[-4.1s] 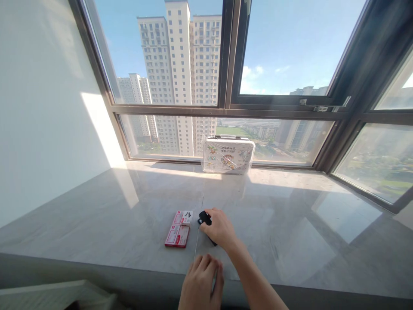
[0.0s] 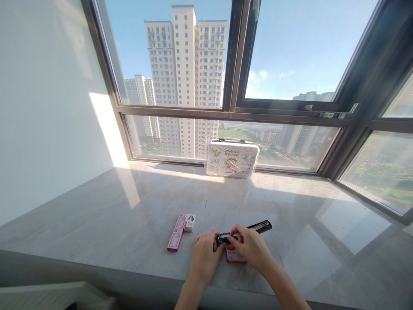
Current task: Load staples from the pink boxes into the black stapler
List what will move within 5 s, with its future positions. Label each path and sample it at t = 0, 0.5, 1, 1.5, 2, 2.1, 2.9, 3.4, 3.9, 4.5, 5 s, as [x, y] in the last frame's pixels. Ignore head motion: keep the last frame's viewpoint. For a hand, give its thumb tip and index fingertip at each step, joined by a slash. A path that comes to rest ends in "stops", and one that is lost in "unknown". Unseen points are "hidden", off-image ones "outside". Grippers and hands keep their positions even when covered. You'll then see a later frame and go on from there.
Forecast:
black stapler: [243, 232] [243, 234] [229, 235] [253, 239] [237, 244] stops
pink staple box: [175, 239] [175, 239] [175, 239] [175, 239] [175, 239] [175, 239] [197, 256] [221, 250] [233, 257] stops
pink staple box: [181, 221] [181, 221] [181, 221] [181, 221] [181, 221] [181, 221] [181, 221] [181, 221] [181, 221] [183, 252] [229, 249]
left hand: [224, 244]/[223, 238] [224, 244]/[224, 236] [222, 245]/[222, 236] [226, 264]/[242, 248] [228, 269]/[228, 244] [224, 262]/[224, 239] [200, 274]/[200, 239] [223, 265]/[219, 239] [214, 238]/[215, 220] [183, 265]/[180, 261] [236, 274]/[235, 238]
right hand: [229, 238]/[230, 235] [257, 231]/[254, 234] [234, 242]/[238, 236] [252, 236]/[249, 238] [238, 242]/[233, 239] [239, 241]/[236, 236] [240, 245]/[239, 238] [240, 245]/[237, 240] stops

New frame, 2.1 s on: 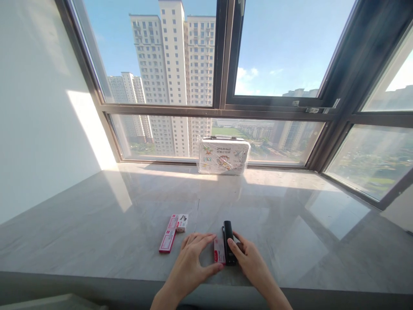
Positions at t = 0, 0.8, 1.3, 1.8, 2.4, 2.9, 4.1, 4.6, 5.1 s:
black stapler: [229, 242] [229, 242] [229, 242] [230, 242] [229, 242] [229, 242] [230, 242] [267, 232] [283, 230]
pink staple box with red label: [219, 251] [222, 262] [222, 262] [222, 262] [222, 262] hidden hidden hidden hidden
pink staple box: [167, 241] [188, 257] [211, 249] [221, 256] [221, 256] [221, 256] [221, 261] [260, 246] [274, 239]
pink staple box: [173, 223] [173, 223] [173, 223] [173, 223] [174, 254] [220, 247] [220, 246] [260, 236] [276, 233]
small white printed box: [183, 222] [183, 222] [183, 222] [183, 222] [183, 222] [183, 222] [218, 227] [251, 220] [266, 219]
left hand: [216, 261]/[216, 237] [192, 274]/[192, 240] [214, 264]/[211, 238] [205, 237]/[206, 219] [174, 267]/[171, 263] [228, 271]/[226, 235] [221, 227]/[212, 246] [258, 219]/[255, 241] [255, 219]/[253, 225]
right hand: [230, 238]/[228, 233] [231, 242]/[231, 235] [231, 242]/[229, 237] [231, 242]/[229, 238] [231, 243]/[229, 239] [231, 243]/[229, 239] [224, 266]/[222, 246] [265, 253]/[261, 241] [293, 252]/[293, 233]

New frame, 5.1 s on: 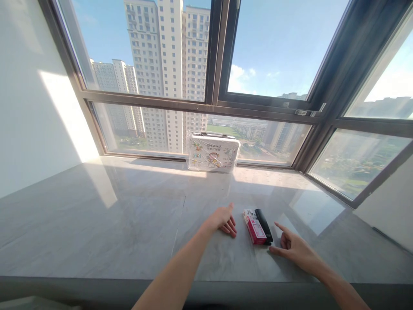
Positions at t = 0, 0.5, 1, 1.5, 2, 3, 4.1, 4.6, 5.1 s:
left hand: [239, 217]/[237, 222] [204, 245]/[206, 226] [201, 238]/[199, 220] unknown
right hand: [272, 248]/[274, 230] [225, 246]/[229, 255] [213, 235]/[212, 223] stops

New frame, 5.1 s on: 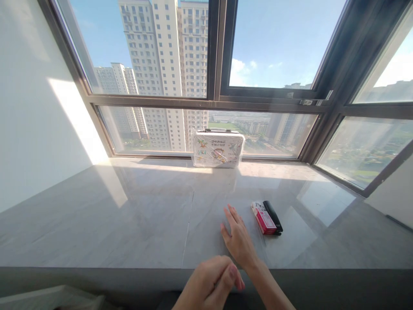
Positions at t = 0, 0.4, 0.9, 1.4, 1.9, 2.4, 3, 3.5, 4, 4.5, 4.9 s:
black stapler: [273, 217] [272, 216] [226, 217] [230, 222] [232, 224] [232, 227] [232, 228] [227, 219] [215, 220] [227, 221] [225, 222]
pink staple box with red label: hidden hidden hidden hidden [199, 222] [199, 222] [200, 221] [213, 234] [213, 239] [212, 238] [216, 238]
pink staple box: [265, 226] [265, 226] [217, 228] [197, 225] [185, 208] [184, 207] stops
pink staple box: [267, 220] [267, 220] [217, 218] [199, 217] [178, 206] [177, 220] [168, 225] stops
small white printed box: [258, 208] [258, 208] [217, 204] [205, 201] stops
right hand: [223, 224]/[224, 209] [274, 207]/[272, 206] [225, 209]/[224, 217] [232, 216]/[231, 218] [235, 219]/[233, 222] [231, 223]/[234, 223] [232, 224]/[235, 221] [231, 221]/[226, 213] [216, 209]/[217, 209] [228, 229]/[227, 238] [228, 227]/[229, 233]

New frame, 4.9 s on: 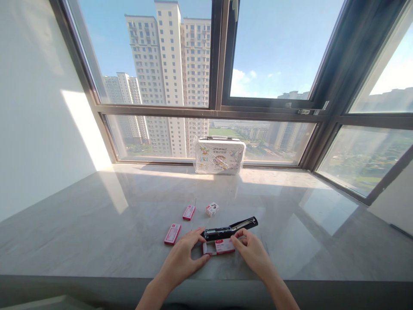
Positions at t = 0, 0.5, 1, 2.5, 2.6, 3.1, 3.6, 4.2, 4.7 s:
black stapler: [229, 231] [231, 229] [232, 229] [222, 231] [219, 230] [219, 227] [221, 227] [233, 237] [217, 237]
pink staple box with red label: [220, 247] [210, 248] [208, 248] [221, 247] [221, 247] [217, 247] [182, 236] hidden hidden
small white printed box: [212, 209] [212, 209] [212, 209] [212, 209] [212, 209] [212, 209] [212, 209] [212, 209] [203, 220]
left hand: [206, 257]/[207, 244] [207, 257]/[209, 243] [207, 257]/[208, 242] [211, 239]/[212, 239] [211, 239]/[212, 240] [218, 251]/[218, 247] [186, 237]/[180, 236] [204, 225]/[203, 205] [203, 236]/[205, 223]
right hand: [232, 236]/[233, 241] [212, 229]/[213, 233] [206, 229]/[207, 232] unknown

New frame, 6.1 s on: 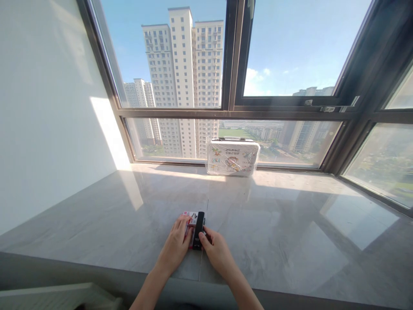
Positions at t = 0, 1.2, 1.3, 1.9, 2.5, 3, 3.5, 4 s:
left hand: [191, 228]/[194, 219] [191, 228]/[194, 219] [191, 228]/[194, 219] [190, 229]/[193, 219] [187, 225]/[187, 215] [238, 245]/[239, 227] [236, 243]/[235, 226] [235, 242]/[234, 226]
right hand: [200, 232]/[196, 228] [201, 233]/[196, 231] [201, 233]/[197, 231] [201, 233]/[197, 231] [221, 225]/[216, 223] [243, 239]/[239, 223] unknown

